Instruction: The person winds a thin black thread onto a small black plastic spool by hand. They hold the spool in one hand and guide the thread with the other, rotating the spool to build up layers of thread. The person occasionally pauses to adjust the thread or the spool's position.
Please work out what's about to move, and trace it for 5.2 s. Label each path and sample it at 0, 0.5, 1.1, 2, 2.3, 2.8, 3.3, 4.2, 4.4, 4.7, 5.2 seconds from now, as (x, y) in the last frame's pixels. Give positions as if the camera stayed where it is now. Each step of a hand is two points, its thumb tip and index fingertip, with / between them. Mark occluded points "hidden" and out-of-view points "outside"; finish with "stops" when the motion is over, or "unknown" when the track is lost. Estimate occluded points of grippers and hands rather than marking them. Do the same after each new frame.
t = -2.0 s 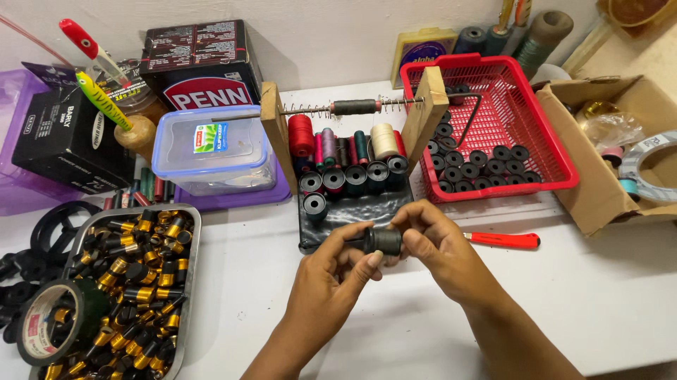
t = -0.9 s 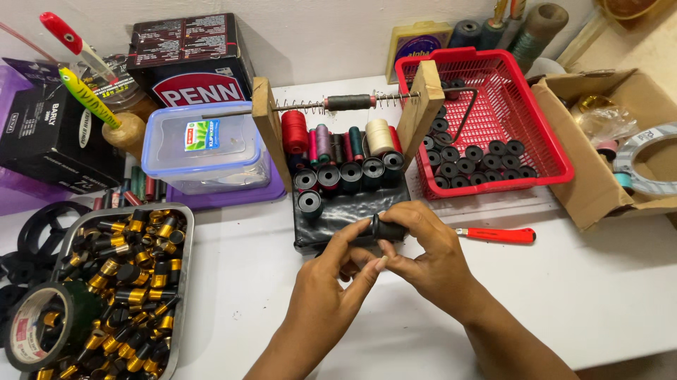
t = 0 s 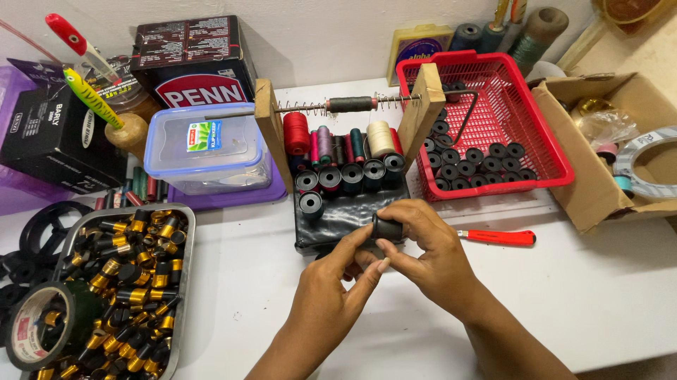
small black plastic spool: (387, 229) (388, 224) (390, 224) (390, 227) (389, 224) (389, 226) (389, 224) (394, 209) (396, 212) (398, 215) (396, 239)
left hand: (383, 264)/(374, 229) (381, 265)/(373, 224) (386, 268)/(377, 224) (388, 271)/(375, 226) (388, 271)/(375, 224) (389, 274)/(375, 224) (389, 273)/(375, 223) (382, 266)/(372, 220) (381, 265)/(371, 220) (378, 263)/(370, 221) (370, 256)/(366, 218)
right hand: (382, 241)/(381, 217) (390, 234)/(383, 214) (384, 241)/(385, 214) (384, 243)/(380, 215) (382, 239)/(378, 214) (381, 243)/(378, 214) (387, 241)/(385, 206) (400, 224)/(402, 203) (408, 215)/(405, 204) (412, 215)/(404, 212) (414, 243)/(401, 228)

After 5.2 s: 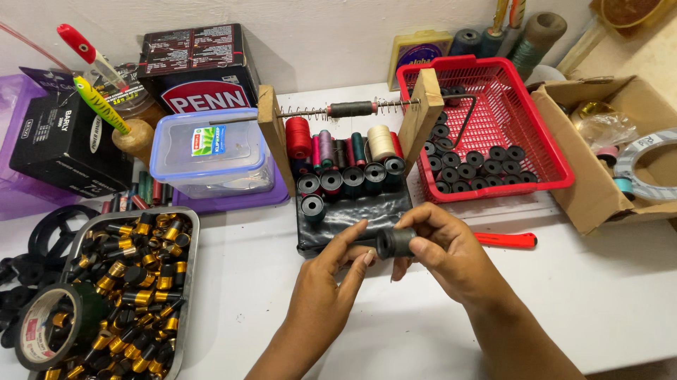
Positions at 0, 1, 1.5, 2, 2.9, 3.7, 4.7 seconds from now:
small black plastic spool: (396, 242) (392, 219) (391, 222) (387, 290) (397, 217) (396, 221) (395, 297)
left hand: (370, 259)/(366, 222) (347, 258)/(349, 254) (356, 256)/(358, 254) (349, 251)/(354, 228) (347, 259)/(351, 252) (359, 256)/(360, 255) (353, 251)/(361, 238)
right hand: (413, 245)/(401, 231) (392, 236)/(397, 214) (400, 239)/(405, 218) (404, 289)/(391, 274) (400, 234)/(405, 215) (403, 234)/(408, 217) (409, 292)/(398, 280)

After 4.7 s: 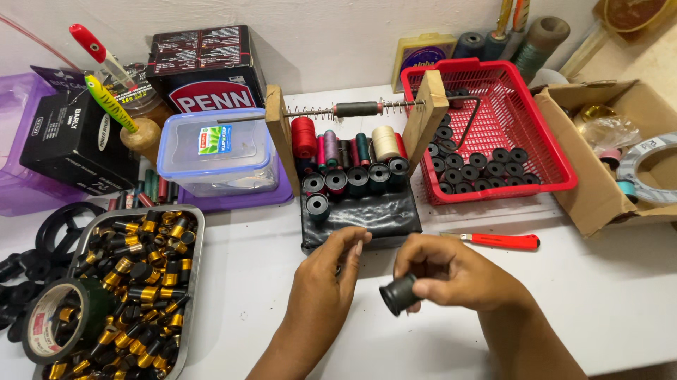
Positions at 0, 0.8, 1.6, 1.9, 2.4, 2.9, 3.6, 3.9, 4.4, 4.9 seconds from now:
small black plastic spool: (400, 294) (399, 217) (401, 220) (401, 220) (397, 227) (390, 239) (385, 246) (386, 248) (390, 240) (391, 240)
left hand: (358, 250)/(366, 236) (358, 255)/(359, 254) (362, 256)/(364, 253) (364, 256)/(367, 255) (369, 259)/(372, 249) (388, 269)/(371, 216) (384, 262)/(381, 231) (383, 261)/(381, 233) (384, 267)/(376, 226) (387, 270)/(380, 231)
right hand: (415, 290)/(403, 278) (399, 234)/(408, 214) (406, 237)/(414, 216) (408, 236)/(414, 215) (409, 232)/(409, 222) (404, 238)/(400, 230) (381, 266)/(379, 238) (379, 264)/(377, 239) (384, 259)/(386, 229) (384, 256)/(388, 234)

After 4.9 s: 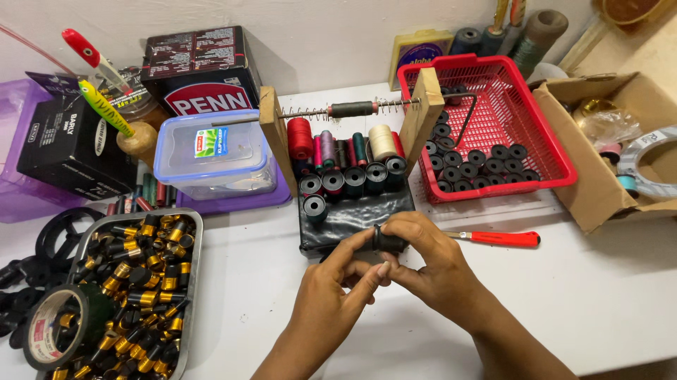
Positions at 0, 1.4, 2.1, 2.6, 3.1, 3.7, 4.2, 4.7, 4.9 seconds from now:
small black plastic spool: (389, 240) (388, 226) (389, 229) (389, 233) (389, 233) (387, 234) (387, 232) stops
left hand: (385, 270)/(378, 231) (383, 269)/(375, 228) (382, 269)/(375, 229) (383, 272)/(376, 231) (381, 271)/(374, 231) (383, 272)/(374, 233) (373, 258)/(372, 262) stops
right hand: (382, 256)/(386, 233) (395, 237)/(384, 207) (386, 242)/(377, 216) (382, 247)/(378, 218) (383, 246)/(378, 222) (381, 246)/(378, 221) (382, 247)/(378, 219) (386, 248)/(380, 219) (387, 248)/(383, 220)

